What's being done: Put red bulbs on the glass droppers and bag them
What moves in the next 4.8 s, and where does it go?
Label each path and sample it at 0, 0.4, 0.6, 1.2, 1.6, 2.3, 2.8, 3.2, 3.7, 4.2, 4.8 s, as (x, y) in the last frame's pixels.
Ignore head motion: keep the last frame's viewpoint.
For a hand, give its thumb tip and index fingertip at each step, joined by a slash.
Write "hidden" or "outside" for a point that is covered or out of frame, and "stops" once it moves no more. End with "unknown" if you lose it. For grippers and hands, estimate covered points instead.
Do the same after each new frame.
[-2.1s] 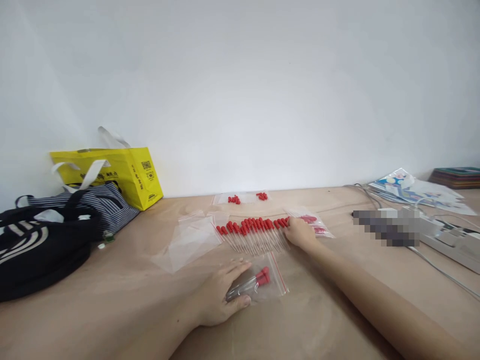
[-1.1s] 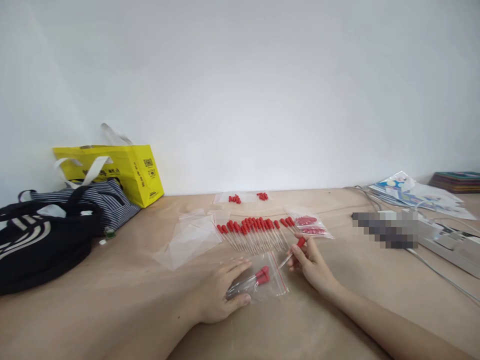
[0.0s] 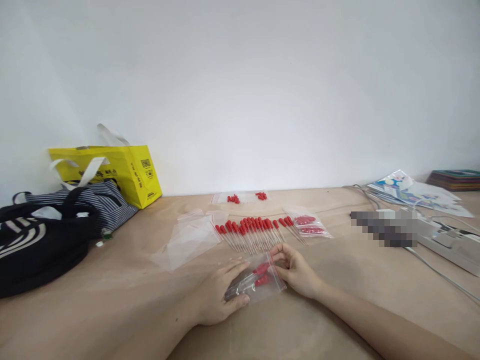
glass dropper with red bulb: (255, 275) (249, 279) (246, 279) (246, 277) (247, 278) hidden hidden hidden hidden hidden hidden
glass dropper with red bulb: (289, 229) (289, 229) (289, 229) (289, 229) (286, 229) (284, 251) (279, 266) (264, 276) (252, 286) stops
right hand: (268, 267)/(271, 258) (266, 273)/(271, 260) (266, 268)/(268, 260) (296, 231)/(294, 232) (292, 233)/(291, 233) (280, 252)/(282, 245) (281, 260)/(285, 259) (278, 268)/(279, 261) (267, 285)/(267, 285) (300, 240)/(298, 242) (302, 243)/(306, 248)

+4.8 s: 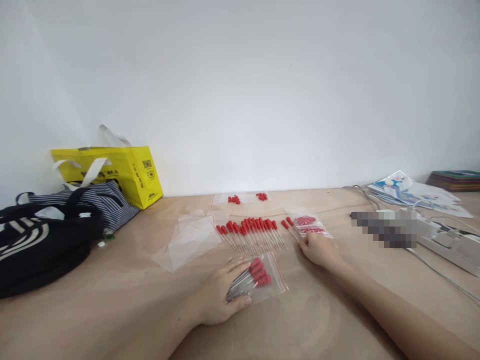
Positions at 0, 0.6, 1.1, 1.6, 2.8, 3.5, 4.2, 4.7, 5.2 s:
clear zip bag with red seal: (257, 279) (256, 278) (257, 279) (256, 279) (255, 281) (236, 295) (224, 279) (220, 280) (219, 279)
glass dropper with red bulb: (293, 234) (294, 241) (299, 239) (286, 256) (256, 290) hidden hidden hidden hidden
left hand: (249, 301)/(255, 263) (249, 302)/(255, 264) (248, 301)/(255, 263) (248, 300)/(253, 264) (248, 303)/(252, 264) (225, 316)/(241, 274) (221, 278)/(229, 259) (228, 304)/(234, 265) (228, 302)/(233, 263)
right hand: (303, 243)/(307, 248) (298, 242)/(297, 237) (293, 240)/(298, 217) (287, 247)/(288, 240) (272, 294)/(278, 283) (270, 276)/(273, 279) (256, 279)/(242, 274) (248, 285)/(242, 277) (245, 288)/(240, 285)

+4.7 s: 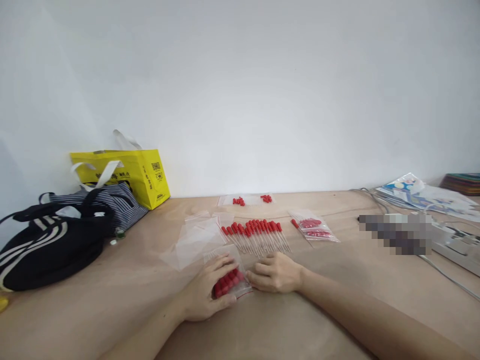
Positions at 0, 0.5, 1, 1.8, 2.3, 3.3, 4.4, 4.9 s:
clear zip bag with red seal: (225, 279) (225, 278) (225, 269) (230, 262) (230, 264) (230, 267) (277, 230) (307, 219)
left hand: (233, 303)/(238, 265) (233, 302)/(237, 263) (235, 287)/(244, 275) (227, 283)/(238, 279) (221, 285)/(231, 285) (221, 289)/(230, 290) (215, 267)/(220, 270) (238, 258)/(238, 262)
right hand: (253, 286)/(246, 277) (249, 288)/(245, 285) (249, 277)/(248, 277) (251, 268)/(249, 271) (251, 269)/(250, 275) (251, 275)/(252, 280) (297, 229)/(289, 235) (310, 210)/(312, 217)

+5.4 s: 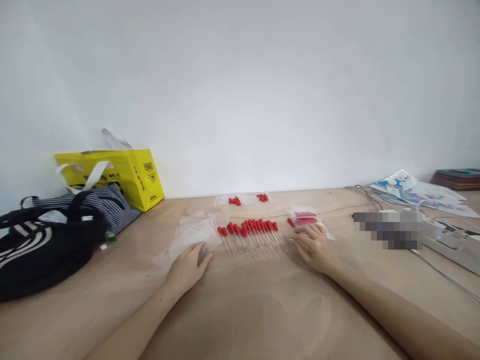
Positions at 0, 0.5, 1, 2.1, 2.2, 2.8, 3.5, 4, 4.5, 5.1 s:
clear zip bag with red seal: (197, 238) (198, 236) (217, 257) (240, 285) (242, 285) (246, 283) (246, 280) (260, 278) (259, 283) (260, 283)
glass dropper with red bulb: (295, 229) (295, 229) (295, 229) (291, 237) (290, 236) (291, 247) (274, 252) (270, 275) (264, 281) (255, 281)
left hand: (208, 253)/(206, 245) (206, 251)/(205, 256) (222, 272)/(231, 271) (252, 314)/(259, 276) (254, 314)/(261, 277) (257, 310)/(261, 271) (257, 307)/(262, 264) (271, 299)/(276, 268) (254, 304)/(260, 274) (246, 306)/(253, 279)
right hand: (295, 241)/(293, 240) (290, 245)/(287, 246) (290, 246)/(286, 247) (293, 237)/(294, 231) (290, 233)/(290, 229) (288, 237)/(283, 224) (279, 247)/(281, 241) (281, 268)/(279, 261) (280, 276)/(278, 271) (270, 273)/(265, 275)

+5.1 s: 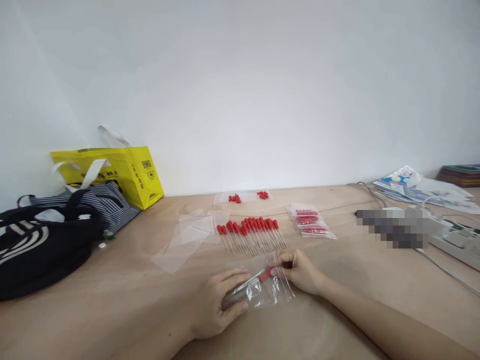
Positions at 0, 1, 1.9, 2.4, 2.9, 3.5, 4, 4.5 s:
glass dropper with red bulb: (281, 235) (287, 233) (266, 279) (254, 288) stops
glass dropper with red bulb: hidden (276, 234) (276, 234) (276, 234) (276, 231) (298, 249) (300, 257) (293, 261)
right hand: (269, 273)/(264, 274) (284, 216)/(284, 216) (280, 274)/(280, 271) (283, 258)/(281, 256) (266, 219)/(269, 220) (303, 221)/(303, 230) (311, 235)/(310, 244) (306, 239)/(305, 249)

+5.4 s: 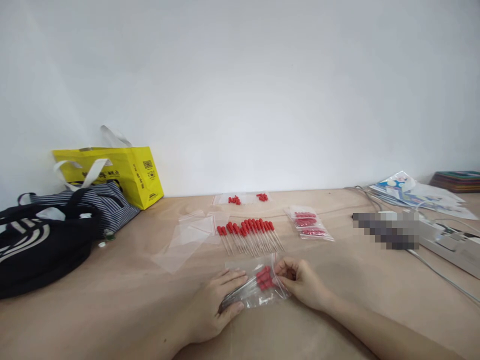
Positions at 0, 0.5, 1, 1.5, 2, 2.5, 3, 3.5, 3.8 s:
glass dropper with red bulb: (276, 236) (276, 236) (279, 234) (296, 258) (283, 270) (264, 294) (252, 294) hidden hidden
left hand: (240, 306)/(250, 278) (239, 306)/(251, 279) (239, 308)/(250, 280) (238, 304)/(248, 276) (240, 305)/(248, 276) (240, 305)/(248, 275) (240, 305)/(248, 273) (235, 295)/(245, 269) (239, 302)/(245, 274)
right hand: (273, 280)/(276, 281) (276, 226)/(276, 229) (271, 213)/(272, 218) (303, 236)/(301, 236) (296, 250)/(296, 253) (281, 297)/(280, 296) (275, 306)/(267, 296) (271, 278)/(275, 282) (279, 284)/(278, 282)

